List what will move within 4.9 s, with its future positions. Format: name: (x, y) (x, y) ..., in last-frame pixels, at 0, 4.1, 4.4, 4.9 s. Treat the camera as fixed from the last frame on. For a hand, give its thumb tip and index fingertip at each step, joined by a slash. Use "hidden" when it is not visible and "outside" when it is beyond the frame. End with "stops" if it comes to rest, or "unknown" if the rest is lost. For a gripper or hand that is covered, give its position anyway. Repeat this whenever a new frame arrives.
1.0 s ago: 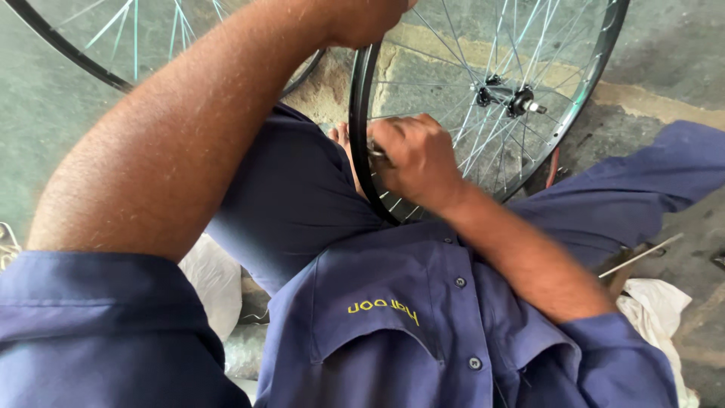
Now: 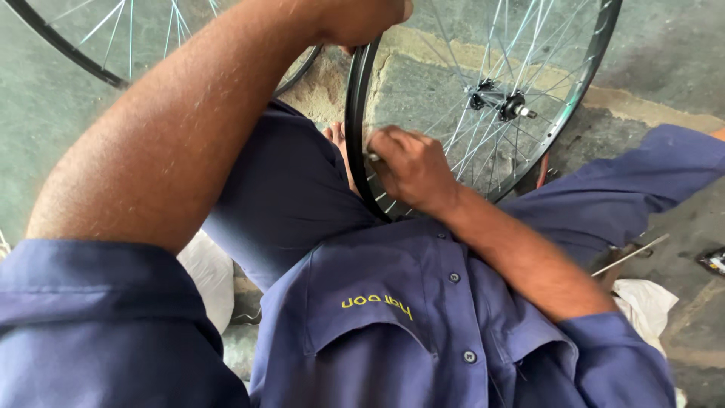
black-rimmed bicycle wheel with black hub: (496, 101) (495, 102) (495, 96) (489, 131)
small round metal spoke wrench: (373, 156) (371, 156) (374, 147) (357, 135)
left hand: (388, 10)/(373, 15) (373, 30)/(368, 23) (350, 53)/(373, 22) (419, 22)/outside
right hand: (374, 163)/(375, 149) (367, 156)/(364, 138) (367, 165)/(383, 137) (348, 140)/(351, 132)

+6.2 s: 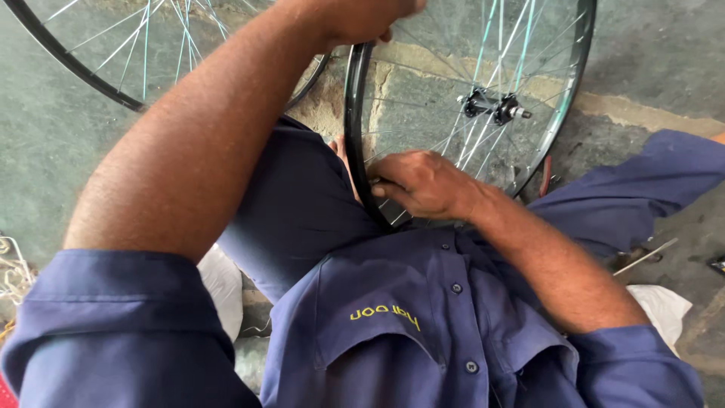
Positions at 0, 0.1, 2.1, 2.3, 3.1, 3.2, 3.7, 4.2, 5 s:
left hand: (420, 1)/(405, 3) (411, 6)/(390, 17) unknown
right hand: (378, 193)/(373, 179) (377, 189)/(376, 180) (375, 187)/(370, 153) (373, 161)/(378, 147) (373, 161)/(370, 145) (368, 167)/(371, 146) (368, 164)/(370, 146) (364, 159)/(372, 157) (380, 196)/(368, 176)

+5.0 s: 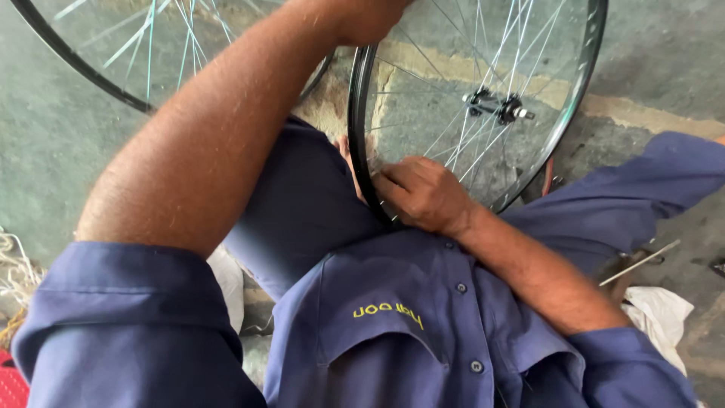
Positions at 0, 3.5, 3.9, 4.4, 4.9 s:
left hand: outside/(392, 8) (383, 35)/(379, 35) (389, 31)/(377, 37) (377, 41)/(382, 30) (405, 29)/outside
right hand: (388, 198)/(377, 178) (374, 162)/(377, 142) (381, 156)/(391, 145) (373, 171)/(384, 146) (375, 171)/(371, 150)

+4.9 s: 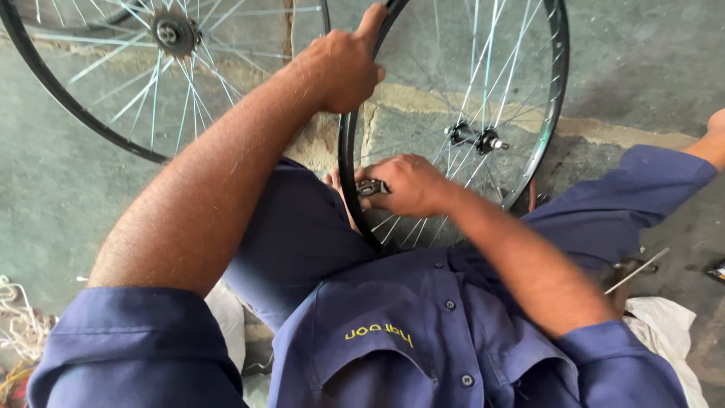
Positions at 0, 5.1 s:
right hand: (361, 198)/(357, 179) (381, 197)/(368, 188)

